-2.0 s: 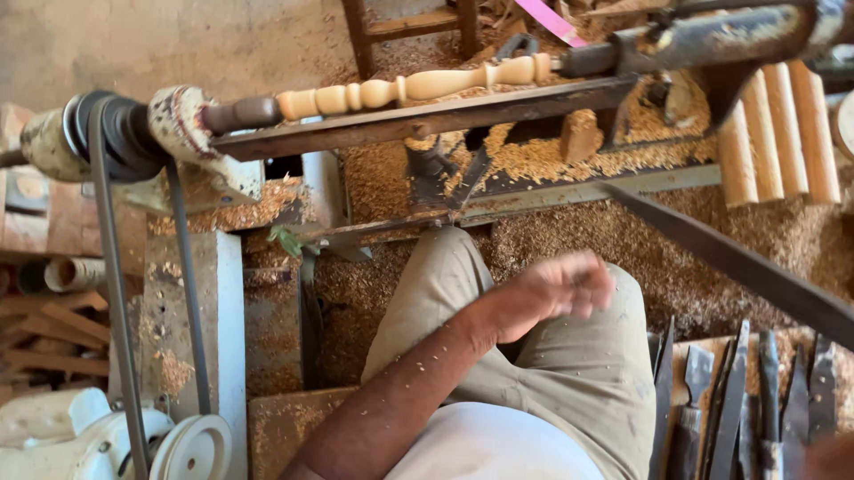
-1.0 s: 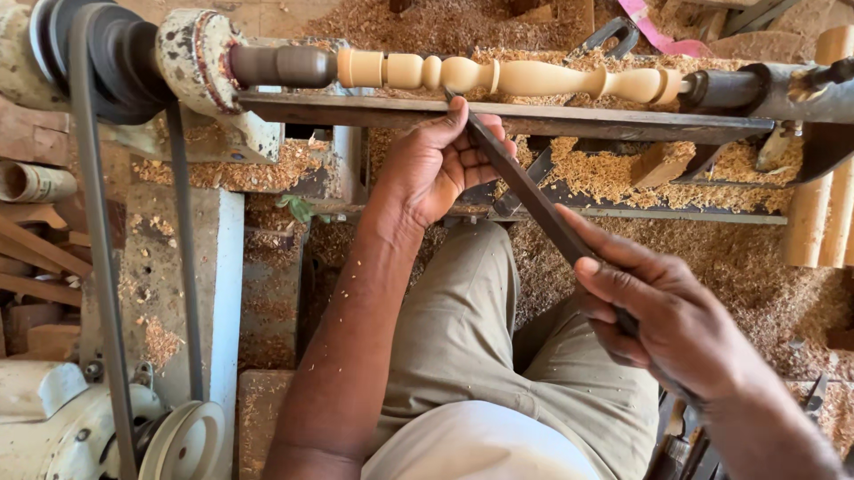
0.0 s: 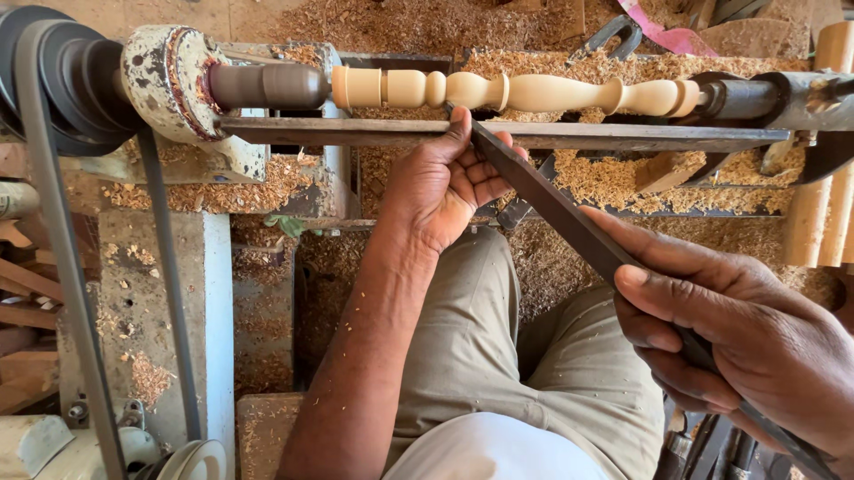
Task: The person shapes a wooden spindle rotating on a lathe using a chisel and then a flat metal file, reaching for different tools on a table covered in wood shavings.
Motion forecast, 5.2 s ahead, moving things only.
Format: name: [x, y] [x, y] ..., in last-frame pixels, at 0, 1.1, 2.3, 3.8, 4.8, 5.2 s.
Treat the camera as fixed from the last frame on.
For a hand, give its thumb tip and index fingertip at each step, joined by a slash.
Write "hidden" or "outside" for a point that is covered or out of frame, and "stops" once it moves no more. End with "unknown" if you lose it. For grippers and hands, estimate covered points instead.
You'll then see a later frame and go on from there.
long flat dark metal chisel: [614, 264] [413, 309] [406, 314] [563, 291] [555, 309] [703, 439]
left hand: [454, 110]/[487, 130] [434, 103]/[462, 124] [443, 118]/[477, 140] [463, 118]/[484, 136] [489, 157]/[485, 177] [488, 104]/[488, 81]
right hand: [636, 283]/[591, 230] [380, 341]/[423, 245] [351, 328]/[408, 233] [578, 309]/[532, 248] [598, 373]/[569, 397] outside/[662, 473]

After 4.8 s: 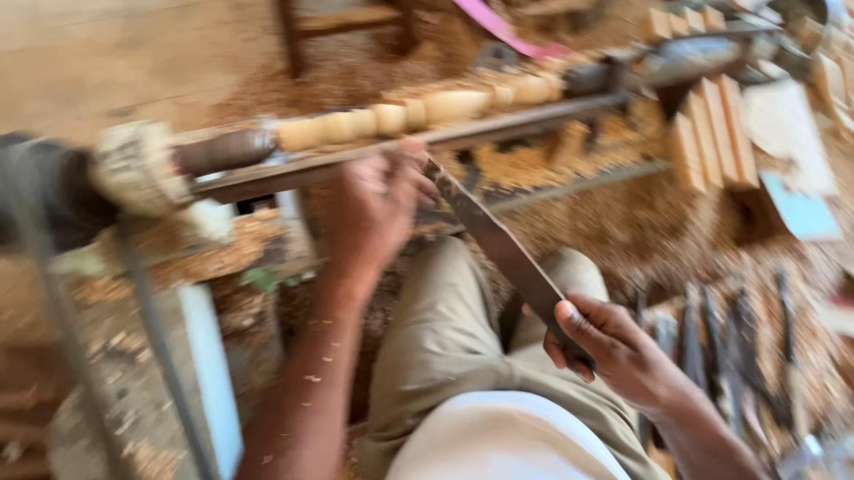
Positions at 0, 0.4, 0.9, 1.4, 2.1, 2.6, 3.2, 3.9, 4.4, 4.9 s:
long flat dark metal chisel: [514, 264] [692, 336] [696, 353] [843, 306] [613, 240] [602, 242] [584, 230] [583, 229] [584, 228] [593, 224]
left hand: [407, 156]/[413, 175] [397, 118]/[391, 100] [444, 79]/[448, 39] [524, 155]/[503, 146] [573, 163]/[586, 168] [542, 140]/[547, 146] [501, 114]/[522, 119] stops
right hand: [567, 302]/[555, 335] [703, 379]/[673, 382] [709, 374]/[680, 374] [782, 312]/[774, 295] [612, 283]/[621, 237] [635, 246]/[572, 242] [597, 254]/[578, 199] [597, 252]/[577, 196] [600, 251]/[577, 197] [610, 241]/[582, 192]

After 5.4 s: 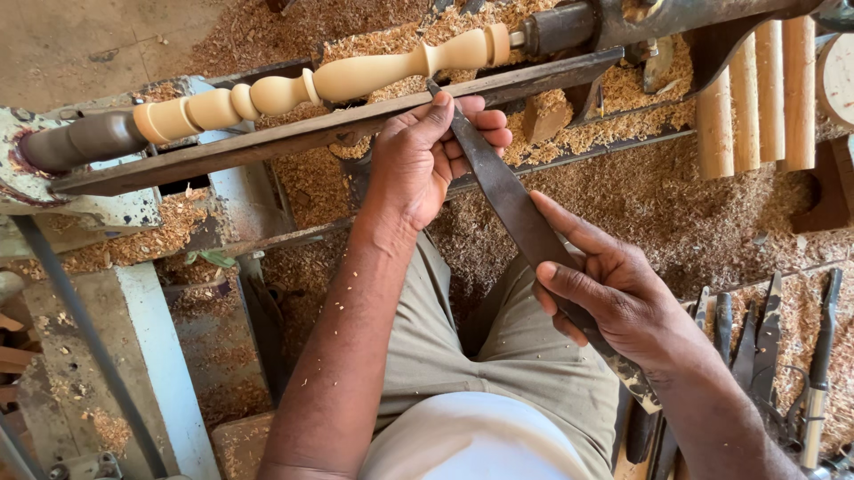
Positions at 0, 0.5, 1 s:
right hand: [545, 270]/[536, 199] [543, 272]/[539, 199] [529, 287]/[532, 211]

